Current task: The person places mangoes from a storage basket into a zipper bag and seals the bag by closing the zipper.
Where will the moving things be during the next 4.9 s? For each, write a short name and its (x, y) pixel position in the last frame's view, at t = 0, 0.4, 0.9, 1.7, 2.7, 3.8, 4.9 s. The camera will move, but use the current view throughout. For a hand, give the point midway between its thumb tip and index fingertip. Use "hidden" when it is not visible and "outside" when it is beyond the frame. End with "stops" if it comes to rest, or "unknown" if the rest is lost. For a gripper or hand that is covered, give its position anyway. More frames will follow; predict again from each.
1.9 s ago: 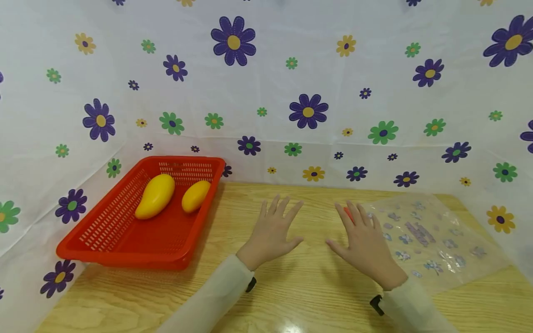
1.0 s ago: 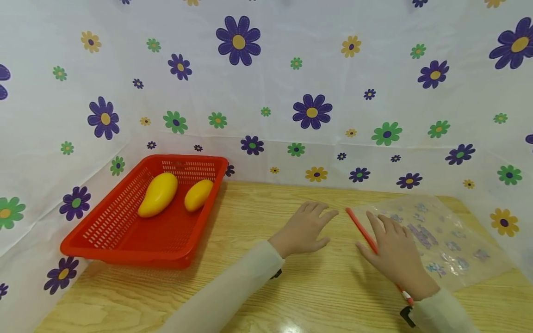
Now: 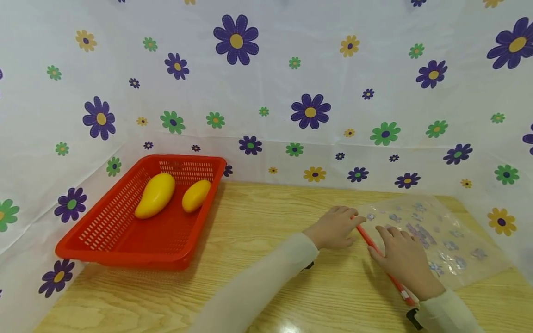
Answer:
clear printed zipper bag with red zip: (426, 240) (426, 240) (426, 240) (425, 238) (424, 238) (419, 237) (409, 237)
right hand: (358, 234) (360, 238) (364, 244) (367, 254) (367, 256) (380, 256) (378, 267)

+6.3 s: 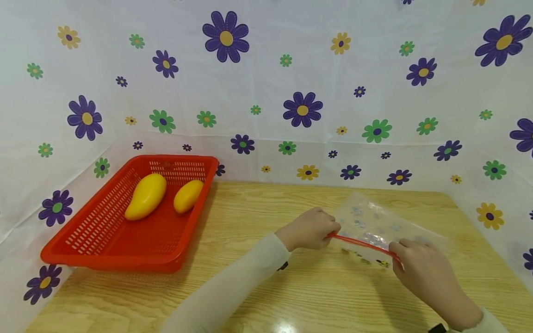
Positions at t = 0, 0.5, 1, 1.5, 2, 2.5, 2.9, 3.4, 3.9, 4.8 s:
clear printed zipper bag with red zip: (382, 231) (359, 228) (337, 224) (323, 222) (311, 221) (308, 219) stops
left hand: (318, 232) (307, 236) (295, 238) (285, 238) (275, 235) (269, 231) (262, 231) (269, 248) (279, 242) (278, 245)
right hand: (377, 254) (367, 244) (353, 237) (343, 234) (332, 232) (329, 232) (336, 236) (334, 232) (335, 235) (335, 238)

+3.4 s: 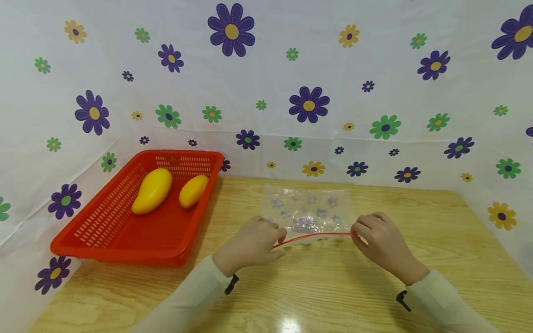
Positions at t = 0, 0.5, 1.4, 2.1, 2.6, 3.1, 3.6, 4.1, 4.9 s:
clear printed zipper bag with red zip: (307, 217) (309, 217) (309, 219) (310, 219) (309, 220) (309, 219) (304, 218) (310, 222) (315, 226)
left hand: (273, 244) (283, 239) (282, 242) (288, 242) (291, 239) (296, 238) (299, 233) (293, 236) (298, 246)
right hand: (339, 230) (340, 233) (340, 236) (341, 238) (333, 240) (327, 239) stops

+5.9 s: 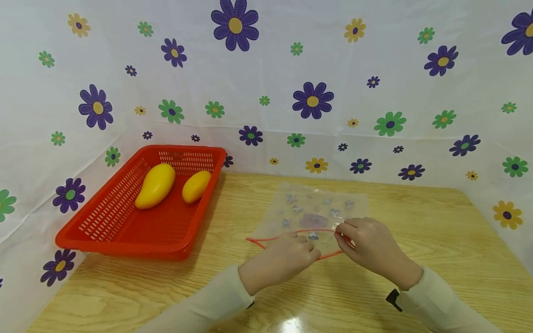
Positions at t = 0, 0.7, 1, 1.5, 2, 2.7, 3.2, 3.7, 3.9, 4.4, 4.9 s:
left hand: (299, 251) (302, 265) (298, 264) (294, 260) (298, 255) (295, 262) (296, 262) (294, 262) (293, 259) (303, 252) (306, 263)
right hand: (325, 232) (326, 225) (327, 221) (327, 222) (323, 231) (324, 219) (325, 211) stops

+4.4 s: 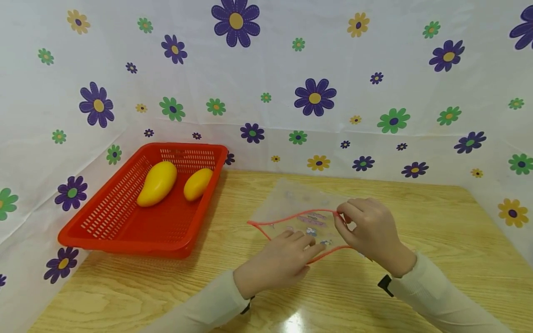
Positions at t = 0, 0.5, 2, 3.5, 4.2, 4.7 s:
left hand: (305, 250) (307, 261) (291, 255) (284, 257) (255, 224) (236, 203)

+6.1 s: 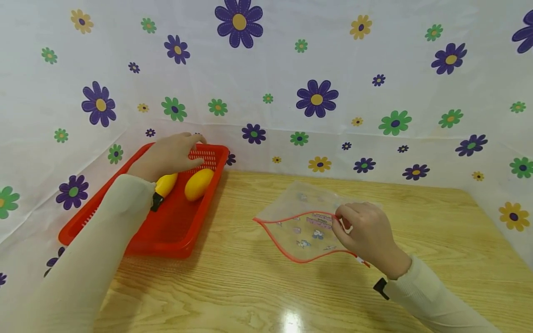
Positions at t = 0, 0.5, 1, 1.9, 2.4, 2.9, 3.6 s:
left hand: (201, 155) (195, 161) (196, 162) (197, 165) (199, 167) (204, 169) (205, 170)

